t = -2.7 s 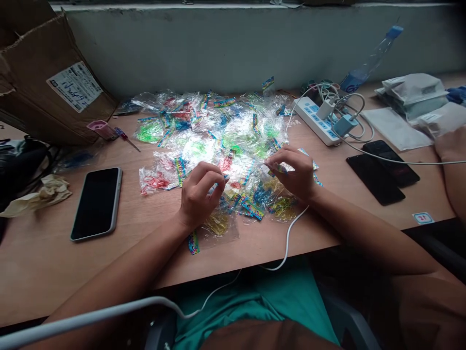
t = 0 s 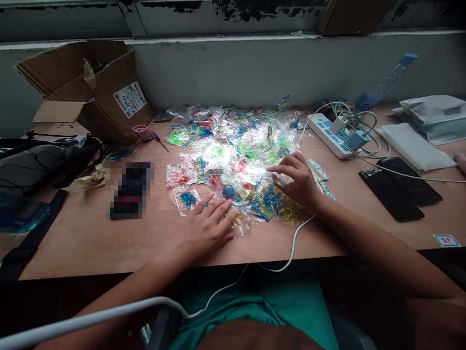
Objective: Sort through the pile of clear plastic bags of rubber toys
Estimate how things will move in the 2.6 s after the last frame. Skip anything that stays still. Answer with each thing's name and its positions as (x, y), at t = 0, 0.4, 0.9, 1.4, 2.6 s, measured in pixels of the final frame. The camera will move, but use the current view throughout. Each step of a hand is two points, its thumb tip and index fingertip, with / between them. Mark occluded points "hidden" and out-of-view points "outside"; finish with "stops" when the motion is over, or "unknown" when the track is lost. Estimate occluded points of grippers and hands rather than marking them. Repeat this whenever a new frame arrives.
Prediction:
clear bag with yellow rubber toy: (234, 223) (245, 192) (252, 188) (256, 186) (249, 193)
left hand: (234, 231)/(238, 212) (243, 189)/(243, 190) (236, 184)/(241, 184) (242, 191)/(243, 196) (256, 210)/(260, 211)
right hand: (274, 175)/(266, 172) (261, 206)/(254, 177) (268, 190)/(260, 186) (271, 182)/(263, 183) (262, 202)/(259, 195)

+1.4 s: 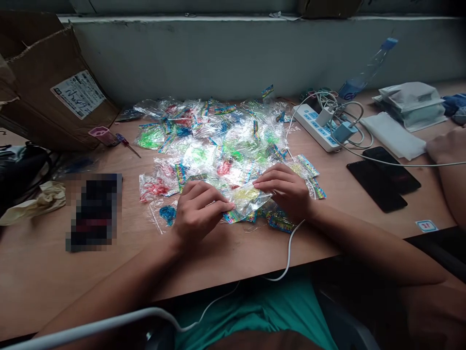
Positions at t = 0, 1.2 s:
clear bag with yellow rubber toy: (245, 196) (239, 206)
left hand: (231, 203)/(232, 209) (248, 223)/(253, 226)
right hand: (262, 189)/(253, 192) (255, 214)/(251, 210)

